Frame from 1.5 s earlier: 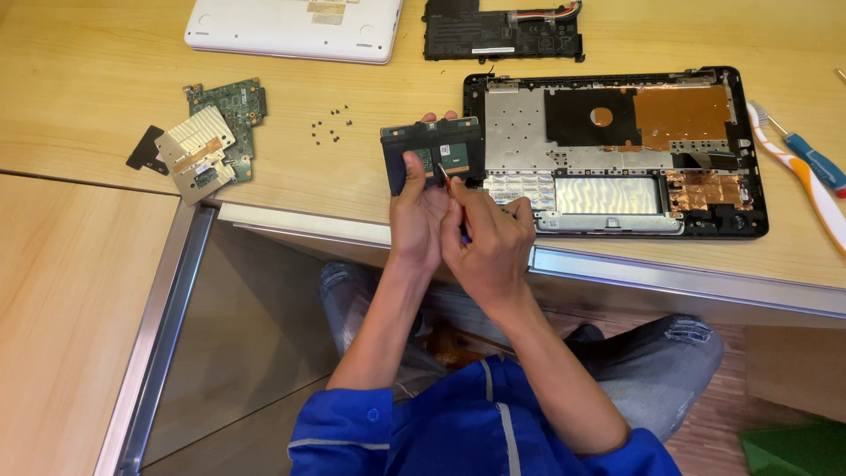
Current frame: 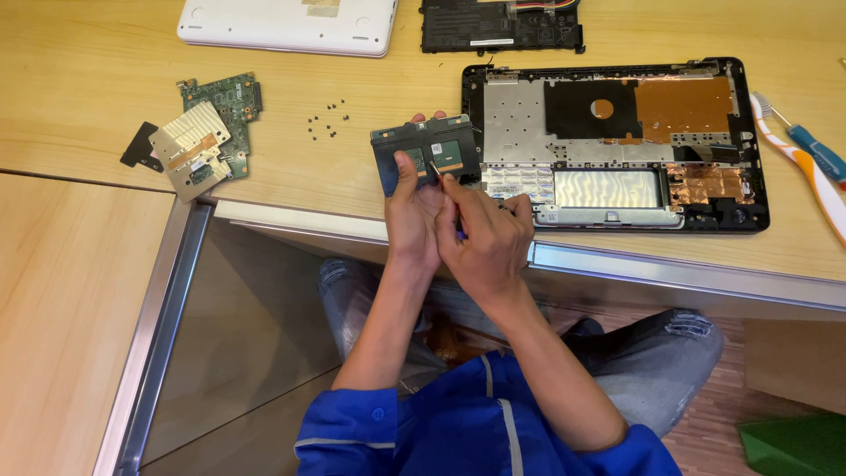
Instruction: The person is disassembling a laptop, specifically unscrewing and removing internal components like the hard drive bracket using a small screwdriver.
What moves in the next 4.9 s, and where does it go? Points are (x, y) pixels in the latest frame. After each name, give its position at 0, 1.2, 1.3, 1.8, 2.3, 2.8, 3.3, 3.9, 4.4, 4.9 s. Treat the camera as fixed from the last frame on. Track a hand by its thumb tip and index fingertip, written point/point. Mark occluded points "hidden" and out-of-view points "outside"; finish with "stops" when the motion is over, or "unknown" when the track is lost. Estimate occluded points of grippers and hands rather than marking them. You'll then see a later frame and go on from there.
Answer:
left hand: (398, 149)/(418, 115) (402, 155)/(418, 120) (399, 154)/(420, 120) (401, 155)/(419, 119) (401, 150)/(415, 117) (399, 152)/(417, 121) (399, 152)/(417, 121) (400, 155)/(417, 121) (402, 154)/(420, 139) (403, 158)/(419, 126)

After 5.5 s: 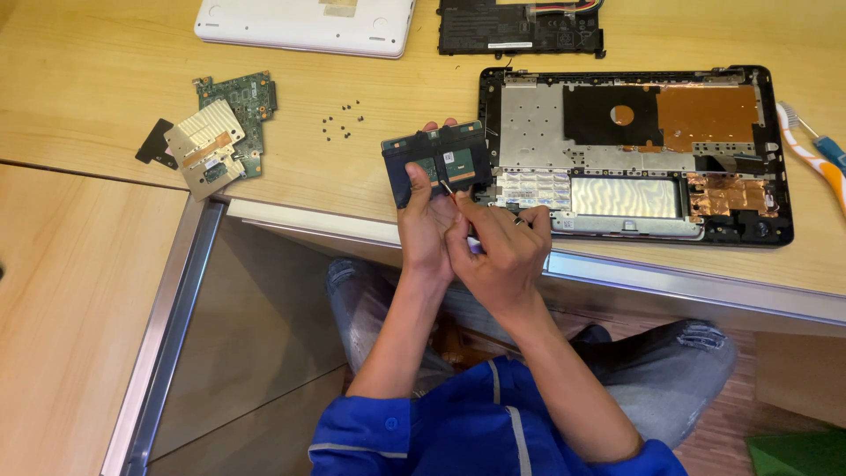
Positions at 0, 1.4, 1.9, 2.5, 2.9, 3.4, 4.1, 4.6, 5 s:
small red screwdriver: (453, 196) (459, 188) (457, 192) (459, 187) (466, 209) (462, 202) (475, 208) stops
left hand: (412, 157)/(424, 125) (419, 164)/(432, 136) (419, 165)/(435, 129) (424, 167)/(441, 134) (416, 169)/(432, 133) (416, 166)/(434, 130) (430, 170)/(446, 136) stops
right hand: (464, 212)/(455, 203) (468, 203)/(459, 190) (467, 207)/(458, 196) (469, 203)/(460, 189) (469, 206)/(460, 192) (469, 210)/(458, 199) (472, 197)/(464, 186) stops

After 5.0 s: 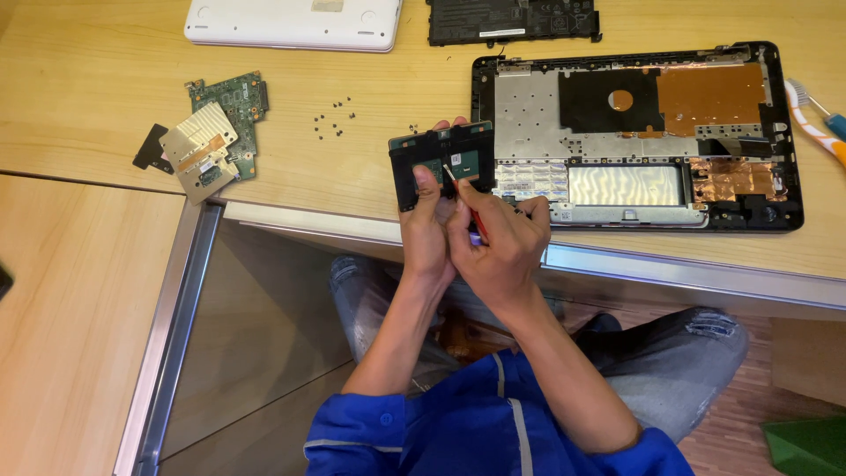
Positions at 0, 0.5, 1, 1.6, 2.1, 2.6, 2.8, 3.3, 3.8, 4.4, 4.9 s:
small red screwdriver: (469, 208) (468, 200) (470, 212) (459, 193) (462, 187) (469, 213) (460, 203) (458, 201) (458, 207) (470, 213) (464, 212)
left hand: (419, 163)/(436, 127) (424, 163)/(438, 129) (414, 169)/(433, 131) (411, 178)/(421, 147) (418, 168)/(438, 134) (411, 171)/(432, 131) stops

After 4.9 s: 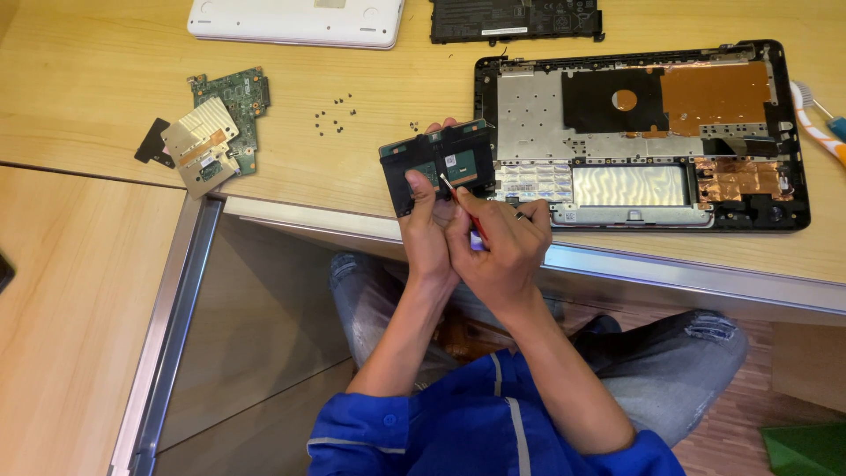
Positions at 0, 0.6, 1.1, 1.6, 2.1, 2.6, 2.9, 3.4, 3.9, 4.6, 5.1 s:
left hand: (413, 170)/(432, 130) (423, 169)/(443, 132) (404, 168)/(417, 129) (403, 167)/(417, 127) (409, 169)/(423, 129) (405, 168)/(415, 131) (404, 168)/(413, 133) (414, 172)/(431, 134) (412, 172)/(430, 133) (411, 170)/(424, 132) (415, 177)/(431, 136)

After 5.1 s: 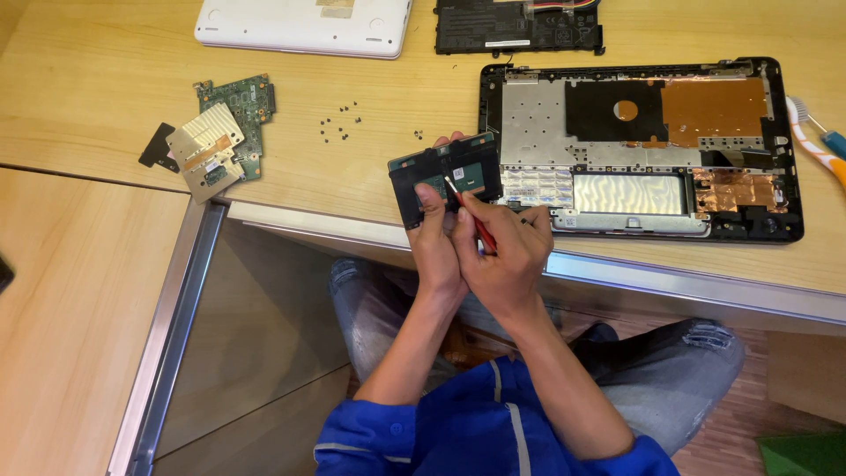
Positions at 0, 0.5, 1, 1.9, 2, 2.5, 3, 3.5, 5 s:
right hand: (467, 206)/(461, 198) (466, 212)/(460, 203) (467, 204)/(463, 194) (469, 223)/(463, 215) (470, 222)/(464, 214) (470, 221)/(464, 213) (463, 211)/(457, 203) (470, 220)/(468, 213) (469, 222)/(465, 215)

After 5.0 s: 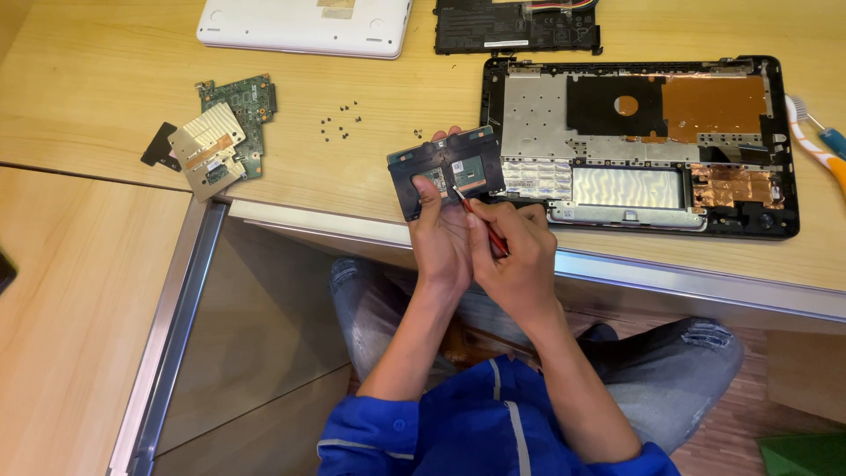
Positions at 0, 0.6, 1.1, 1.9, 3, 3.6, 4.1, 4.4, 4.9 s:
right hand: (472, 215)/(469, 208) (473, 215)/(467, 212) (470, 212)/(466, 204) (473, 222)/(466, 215) (465, 218)/(461, 214) (470, 222)/(470, 221) (468, 216)/(468, 215) (469, 223)/(469, 226) (467, 219)/(468, 226)

